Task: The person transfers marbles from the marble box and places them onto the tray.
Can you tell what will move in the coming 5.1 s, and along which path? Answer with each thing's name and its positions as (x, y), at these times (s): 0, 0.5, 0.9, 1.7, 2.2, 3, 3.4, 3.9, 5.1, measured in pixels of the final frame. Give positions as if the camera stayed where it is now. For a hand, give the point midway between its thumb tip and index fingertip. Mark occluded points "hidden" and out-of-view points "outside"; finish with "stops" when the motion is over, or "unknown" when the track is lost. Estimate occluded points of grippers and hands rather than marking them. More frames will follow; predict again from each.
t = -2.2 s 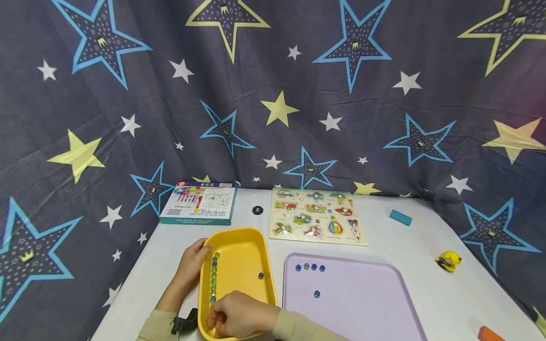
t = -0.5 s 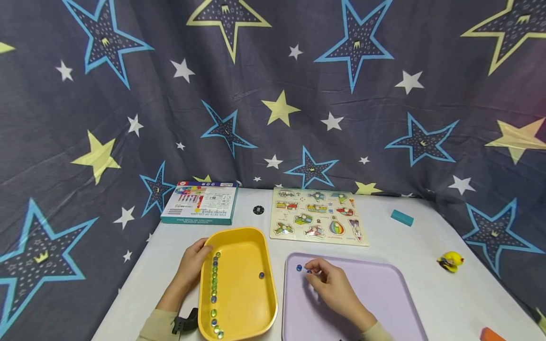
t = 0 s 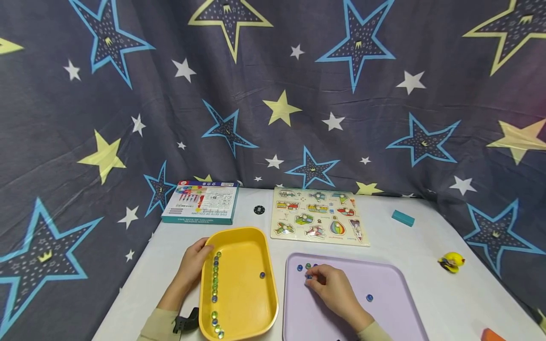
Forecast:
blue-green glass marble: hidden hidden hidden hidden hidden hidden (255, 271) (309, 261) (319, 278)
right hand: (315, 281) (316, 282) (315, 280) (229, 310) (223, 332) (223, 321) (252, 277) (313, 264) (326, 283)

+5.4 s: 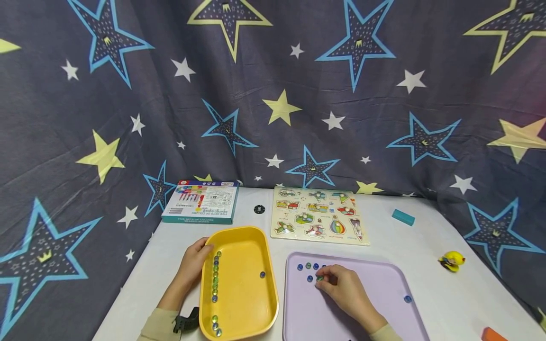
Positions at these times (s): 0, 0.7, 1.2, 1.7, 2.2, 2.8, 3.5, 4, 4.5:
blue-green glass marble: (320, 278) (420, 329) stops
blue glass marble: hidden hidden hidden hidden hidden (269, 283) (325, 274) (321, 277) (321, 281)
right hand: (326, 281) (237, 302) (225, 327) (226, 335) (226, 331) (269, 286) (329, 276) (326, 281) (326, 283)

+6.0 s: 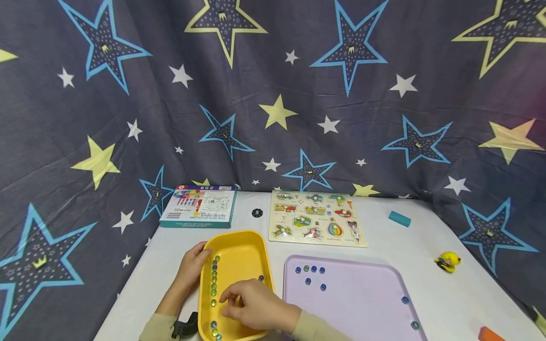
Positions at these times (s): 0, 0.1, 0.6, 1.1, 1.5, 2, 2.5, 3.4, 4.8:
blue glass marble: hidden hidden (211, 332) (217, 319) (224, 307) (290, 268) (320, 270) (317, 278) (329, 296)
right hand: (229, 309) (222, 316) (222, 336) (222, 339) (228, 311) (292, 270) (326, 275) (325, 282) (248, 295)

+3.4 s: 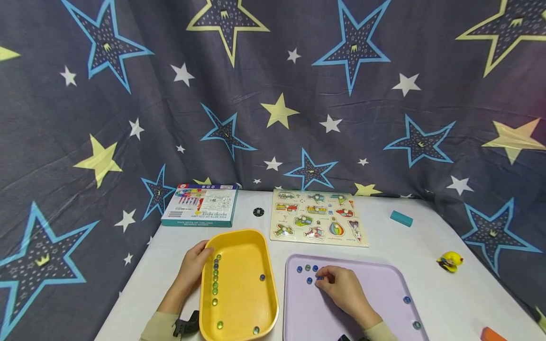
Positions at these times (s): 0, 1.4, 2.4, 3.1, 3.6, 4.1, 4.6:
blue glass marble: (319, 278) (353, 304) stops
green glass marble: hidden (209, 331) hidden hidden hidden (326, 270) (323, 278)
right hand: (326, 282) (249, 294) outside (224, 326) (277, 281) (329, 273) (329, 282)

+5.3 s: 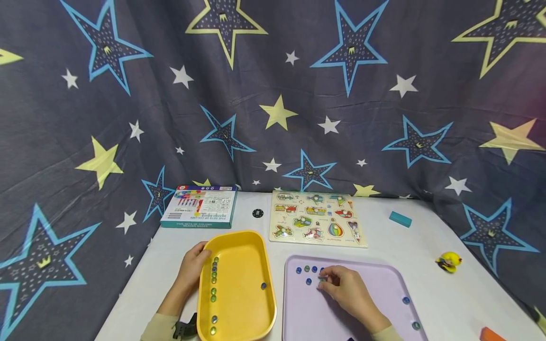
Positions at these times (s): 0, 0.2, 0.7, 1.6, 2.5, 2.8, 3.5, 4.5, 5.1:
green glass marble: hidden hidden hidden hidden hidden hidden (308, 267) (332, 280) (333, 282)
right hand: (328, 282) (320, 277) (259, 291) (223, 335) (226, 335) (228, 314) (312, 269) (340, 284) (340, 285)

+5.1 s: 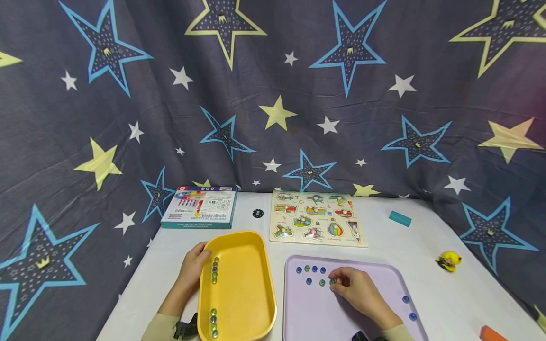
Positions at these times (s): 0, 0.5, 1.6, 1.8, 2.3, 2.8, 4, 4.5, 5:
green glass marble: (333, 281) hidden (338, 299) stops
blue glass marble: (213, 319) (213, 319) (213, 319) (213, 319) (211, 334) (216, 315) (336, 274) (334, 280) (337, 280)
right hand: (340, 284) (323, 268) (225, 327) (223, 329) (223, 337) (221, 318) (342, 277) (340, 284) (340, 265)

